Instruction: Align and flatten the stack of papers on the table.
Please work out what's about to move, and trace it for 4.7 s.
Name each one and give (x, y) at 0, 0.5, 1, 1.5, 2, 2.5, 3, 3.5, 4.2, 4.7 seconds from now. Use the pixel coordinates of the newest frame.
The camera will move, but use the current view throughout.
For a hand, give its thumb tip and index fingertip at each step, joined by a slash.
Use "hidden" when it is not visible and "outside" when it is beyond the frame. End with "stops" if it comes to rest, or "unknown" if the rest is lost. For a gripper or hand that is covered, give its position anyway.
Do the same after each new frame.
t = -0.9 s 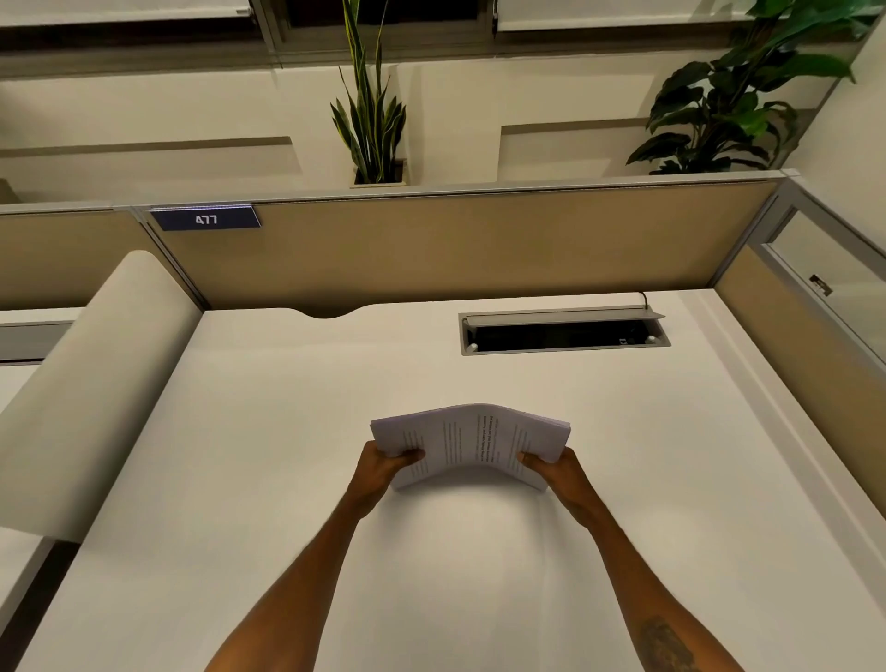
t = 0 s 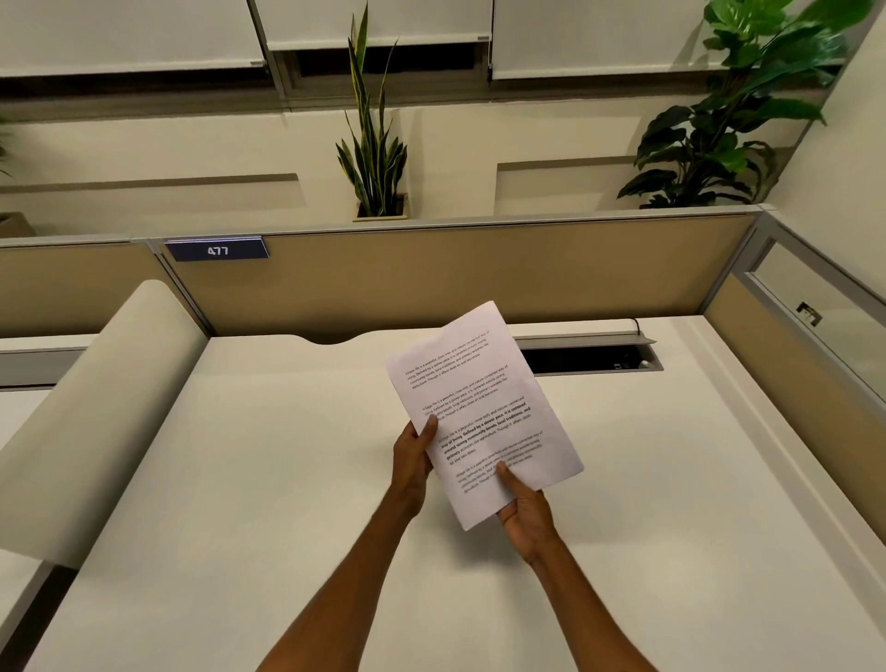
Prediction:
stack of printed white papers: (483, 414) (458, 436) (458, 447) (459, 454) (456, 453) (456, 449) (457, 453) (461, 449) (439, 420) (412, 384)
left hand: (437, 421)/(439, 412) (422, 433)/(427, 425) (418, 452)/(423, 443) (426, 473)/(426, 454) (434, 465)/(433, 447) (433, 464)/(432, 443) (435, 465)/(434, 449) (434, 463)/(434, 447) (410, 439)/(405, 423) (388, 392)/(375, 381)
right hand: (492, 472)/(500, 446) (520, 468)/(521, 450) (502, 462)/(499, 447) (502, 469)/(499, 450) (457, 411)/(486, 351) (413, 434)/(429, 382) (481, 412)/(511, 360) (516, 464)/(506, 453) (493, 429)/(492, 422) (459, 387)/(460, 383)

